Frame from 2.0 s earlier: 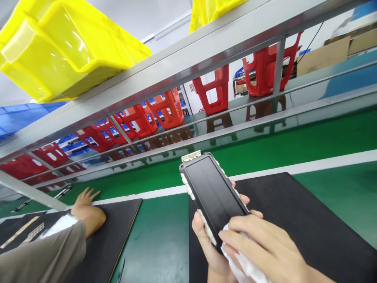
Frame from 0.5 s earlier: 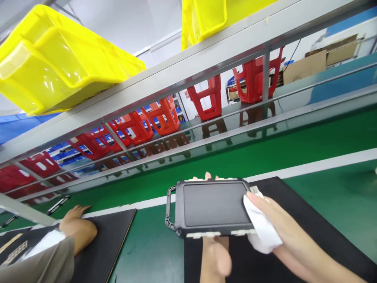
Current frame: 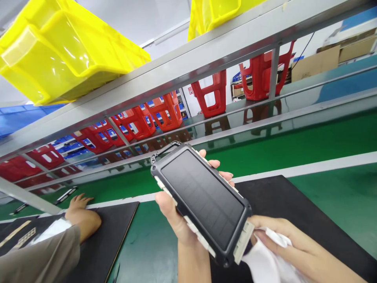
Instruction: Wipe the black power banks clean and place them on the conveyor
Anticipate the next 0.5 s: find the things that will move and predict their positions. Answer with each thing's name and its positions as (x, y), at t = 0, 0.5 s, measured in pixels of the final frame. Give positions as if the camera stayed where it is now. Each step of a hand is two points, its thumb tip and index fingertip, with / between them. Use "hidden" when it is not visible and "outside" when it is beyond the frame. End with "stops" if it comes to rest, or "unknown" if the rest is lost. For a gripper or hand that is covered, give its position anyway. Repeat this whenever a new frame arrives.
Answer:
black solar power bank: (201, 200) (213, 211)
white wiping cloth: (270, 261) (284, 262)
left hand: (157, 189)/(198, 153) (172, 176)/(209, 158)
right hand: (256, 232)/(242, 224) (256, 207)/(242, 212)

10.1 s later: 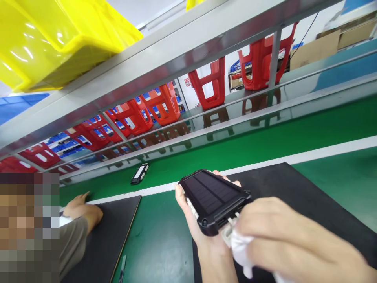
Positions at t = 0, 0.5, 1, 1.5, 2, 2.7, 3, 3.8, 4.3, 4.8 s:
black solar power bank: (212, 198) (219, 198) (218, 201) (242, 186) (240, 182) (241, 188) (241, 186) (221, 174) (226, 181) (225, 181)
white wiping cloth: (242, 248) (296, 239) (284, 243) (281, 247) (280, 249) (282, 245) (301, 206) (255, 185) (317, 244) (289, 222)
left hand: (178, 182)/(207, 167) (189, 178)/(216, 172) (189, 175)/(216, 173) (207, 172)/(215, 167) (205, 172)/(241, 162) (206, 175)/(238, 166) (205, 175)/(239, 166) (204, 169)/(233, 164) (198, 170)/(222, 161) (195, 172)/(222, 161)
right hand: (255, 249)/(241, 261) (269, 235)/(257, 242) (266, 216)/(266, 236) (258, 202)/(242, 192) (271, 190)/(246, 180) (275, 201)/(249, 186) (301, 163)/(287, 165) (268, 232)/(228, 235) (266, 197)/(260, 187) (289, 178)/(276, 175)

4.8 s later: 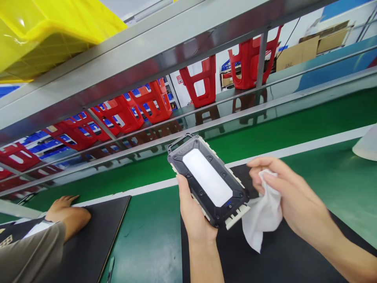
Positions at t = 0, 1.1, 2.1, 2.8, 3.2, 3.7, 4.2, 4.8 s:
black solar power bank: (207, 178) (171, 197) (168, 191) (167, 116) hidden hidden hidden hidden
white wiping cloth: (263, 214) (215, 175) (246, 215) (317, 227) hidden hidden hidden hidden
black solar power bank: hidden (190, 152) (221, 221) (227, 241) stops
left hand: (180, 171)/(205, 159) (151, 190)/(162, 178) (150, 185)/(164, 172) unknown
right hand: (264, 174)/(254, 171) (192, 157)/(196, 154) (246, 225)/(238, 198) unknown

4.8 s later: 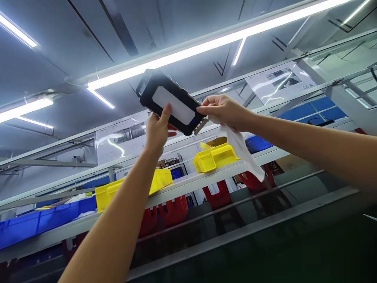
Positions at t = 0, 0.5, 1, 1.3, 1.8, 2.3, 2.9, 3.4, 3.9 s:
black solar power bank: (173, 104) outside hidden outside outside outside outside outside outside
left hand: (172, 103)/(174, 116) outside unknown
right hand: (196, 112)/(202, 114) outside unknown

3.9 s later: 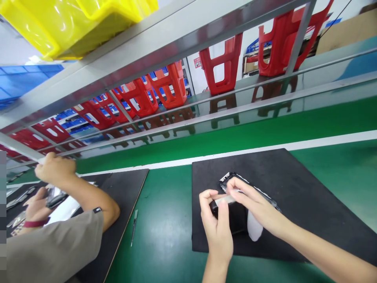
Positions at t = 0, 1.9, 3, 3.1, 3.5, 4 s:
black solar power bank: (234, 215) (258, 230) (240, 212) (238, 213) (236, 208) (224, 214)
white wiping cloth: (254, 227) hidden (280, 222) (279, 223) (293, 244) (296, 246)
left hand: (219, 198)/(218, 195) (236, 241)/(236, 235) (294, 251)/(203, 194) (296, 254)/(202, 193) (260, 221)/(205, 189) (205, 229)/(233, 187)
right hand: (229, 190)/(233, 198) (260, 206)/(246, 212) (263, 224)/(250, 225) (260, 226)/(255, 232) (268, 211)/(259, 233) (272, 200)/(260, 207)

